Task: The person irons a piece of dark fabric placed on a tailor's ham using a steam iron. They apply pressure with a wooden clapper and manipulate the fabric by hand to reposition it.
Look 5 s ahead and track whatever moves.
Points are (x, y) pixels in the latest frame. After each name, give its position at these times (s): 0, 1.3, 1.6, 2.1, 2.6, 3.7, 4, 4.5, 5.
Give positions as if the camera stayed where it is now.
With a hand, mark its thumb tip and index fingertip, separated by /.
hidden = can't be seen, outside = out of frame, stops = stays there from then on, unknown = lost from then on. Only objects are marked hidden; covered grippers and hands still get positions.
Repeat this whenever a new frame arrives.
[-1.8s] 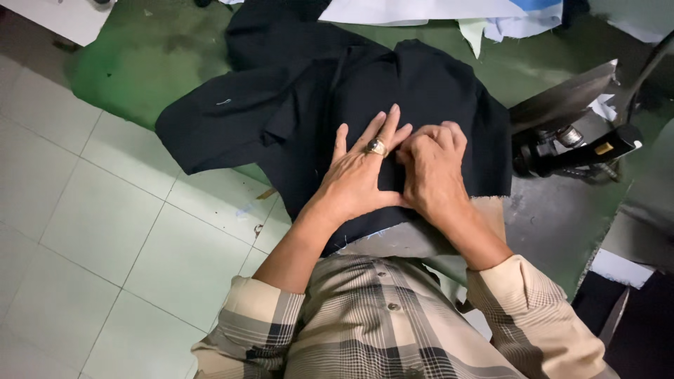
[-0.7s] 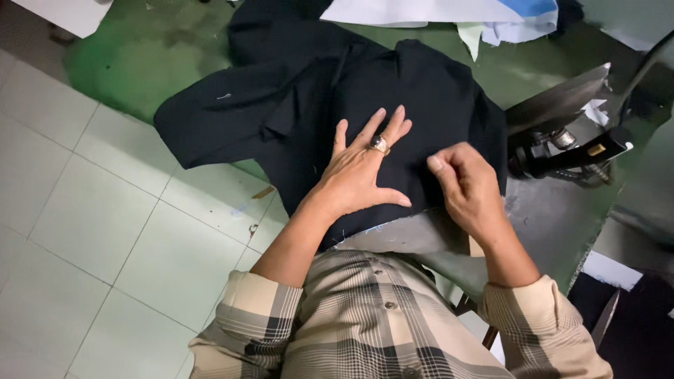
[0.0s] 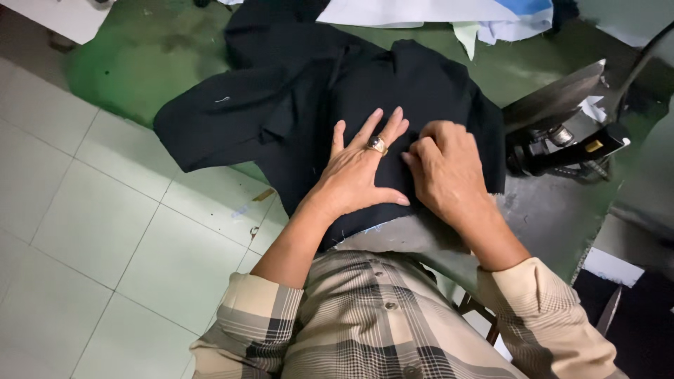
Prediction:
left hand: (407, 205)/(397, 110) (408, 206)/(396, 111) (409, 206)/(396, 110) (397, 198)/(393, 108) (402, 177)/(396, 122) (396, 154)/(393, 155) (411, 194)/(394, 108) (409, 199)/(389, 109) (411, 199)/(389, 111)
right hand: (407, 154)/(418, 153) (409, 159)/(415, 155) (401, 152)/(409, 151) (395, 196)/(398, 192) (429, 186)/(433, 176) (404, 159)/(410, 156) (404, 151)/(412, 151) (397, 166)/(396, 142) (409, 147)/(413, 148)

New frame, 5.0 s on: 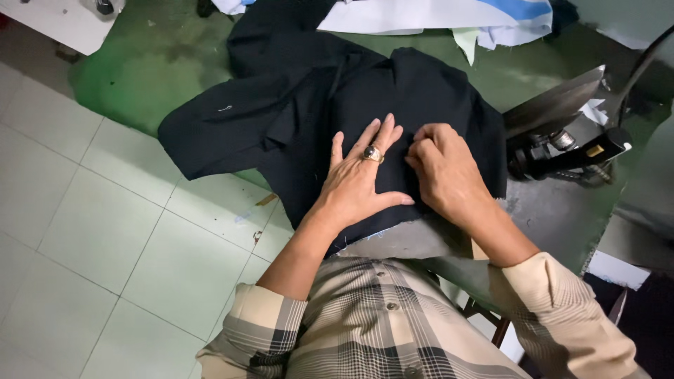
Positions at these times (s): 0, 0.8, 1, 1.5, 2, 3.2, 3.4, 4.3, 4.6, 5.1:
left hand: (411, 204)/(389, 118) (399, 201)/(387, 115) (408, 204)/(387, 116) (404, 203)/(390, 116) (408, 206)/(388, 118) (388, 164)/(384, 125) (389, 154)/(390, 126) (416, 198)/(415, 184) (426, 258)/(417, 244) (404, 205)/(405, 200)
right hand: (409, 153)/(413, 154) (383, 199)/(401, 162) (408, 185)/(416, 178) (397, 177)/(399, 156) (404, 164)/(415, 157) (445, 217)/(445, 202) (431, 211)/(433, 203) (428, 203)/(431, 189) (428, 175)/(407, 169) (439, 223)/(427, 224)

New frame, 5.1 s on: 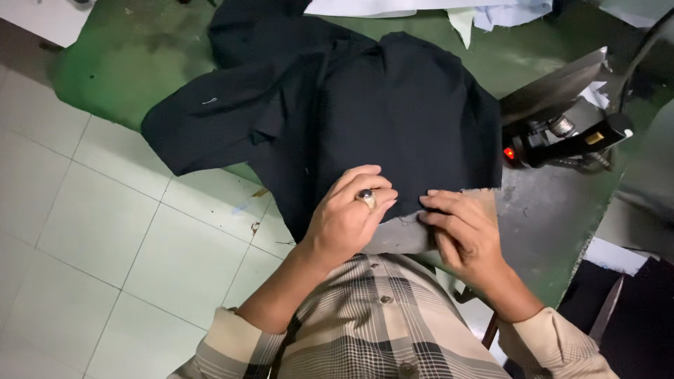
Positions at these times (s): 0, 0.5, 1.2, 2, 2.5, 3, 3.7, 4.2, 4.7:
left hand: (395, 201)/(396, 195) (416, 209)/(407, 203) (403, 187)/(401, 184) (408, 189)/(395, 160) (408, 197)/(394, 153) (400, 147)/(385, 150) (414, 225)/(397, 209) (404, 213)/(399, 206) (399, 214)/(404, 200)
right hand: (432, 218)/(419, 220) (425, 193)/(421, 186) (410, 212)/(419, 206) (414, 218)/(408, 211) (421, 229)/(406, 212) (421, 227)/(406, 213) (417, 204)/(407, 191) (410, 202)/(416, 199) (394, 108)/(405, 112)

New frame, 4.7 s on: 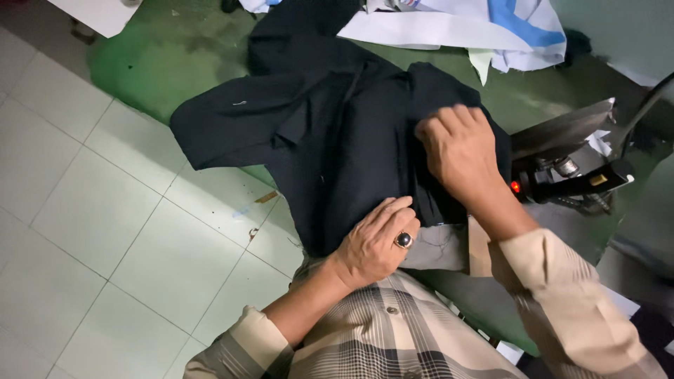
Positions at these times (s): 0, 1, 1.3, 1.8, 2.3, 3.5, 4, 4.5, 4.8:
left hand: (414, 226)/(420, 214) (421, 270)/(442, 258) (431, 251)/(426, 217) (428, 248)/(427, 222) (427, 247)/(427, 225) (423, 109)/(413, 80) (432, 238)/(423, 192) (434, 233)/(429, 185) (436, 236)/(428, 188)
right hand: (418, 129)/(427, 134) (508, 156)/(508, 130) (424, 195)/(423, 195) (419, 205)/(420, 185) (418, 195)/(419, 170) (376, 274)/(408, 212) (455, 201)/(459, 195) (460, 191)/(506, 184) (485, 126)/(491, 109)

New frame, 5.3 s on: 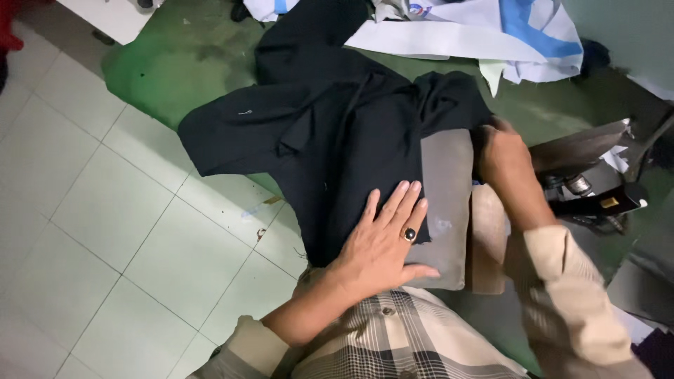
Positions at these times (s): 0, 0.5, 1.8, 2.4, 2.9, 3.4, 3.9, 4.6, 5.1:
dark fabric garment: (356, 128) (357, 121) (360, 137) (343, 139) (343, 139) (343, 139) (345, 131) (345, 124) (345, 124)
steam iron: (579, 174) (579, 174) (573, 160) (453, 201) (444, 211) (432, 249) (424, 265) (453, 215) (453, 216)
left hand: (438, 274)/(426, 200) (412, 167)/(423, 136) (435, 276)/(424, 228) (442, 293)/(432, 246) (377, 282)/(356, 237) (362, 294)/(336, 250) (403, 164)/(416, 151) (385, 197)/(372, 146) (370, 189)/(351, 146)
right hand: (473, 148)/(478, 133) (371, 259)/(402, 199) (581, 175)/(587, 173) (421, 189)/(477, 168) (411, 216)/(454, 183) (413, 274)/(452, 243) (382, 303)/(428, 268) (445, 183)/(497, 208) (452, 172)/(503, 204)

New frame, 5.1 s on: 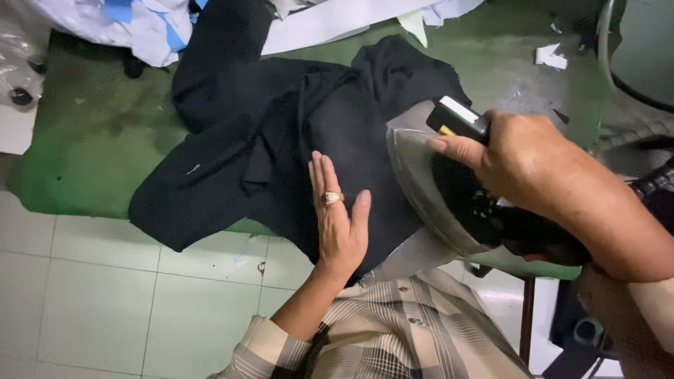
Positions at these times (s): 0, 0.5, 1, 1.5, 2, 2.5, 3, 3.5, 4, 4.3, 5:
steam iron: (461, 189) (386, 190) (398, 200) (468, 192) (480, 210) (460, 194) (541, 189) (549, 86) (534, 91) stops
wooden clapper block: (515, 225) (515, 225) (515, 225) (515, 225) (515, 225) (515, 225) (515, 225) (515, 225) (493, 181) (548, 210) (373, 215)
left hand: (364, 195)/(324, 161) (348, 244)/(298, 208) (369, 258)/(313, 237) (385, 241)/(332, 210) (381, 234)/(339, 199) (376, 239)/(329, 203) (338, 267)/(276, 238) (396, 215)/(354, 180) (398, 215)/(351, 182) (388, 219)/(347, 184) (380, 214)/(341, 168)
right hand: (438, 145)/(496, 152) (329, 181)/(387, 169) (341, 199)/(390, 169) (433, 175)/(487, 163) (470, 198)/(510, 181) (444, 192)/(486, 177) (567, 191)/(546, 172) (549, 96)/(573, 100) (460, 185)/(471, 143) (533, 178)/(563, 130) (384, 194)/(381, 145)

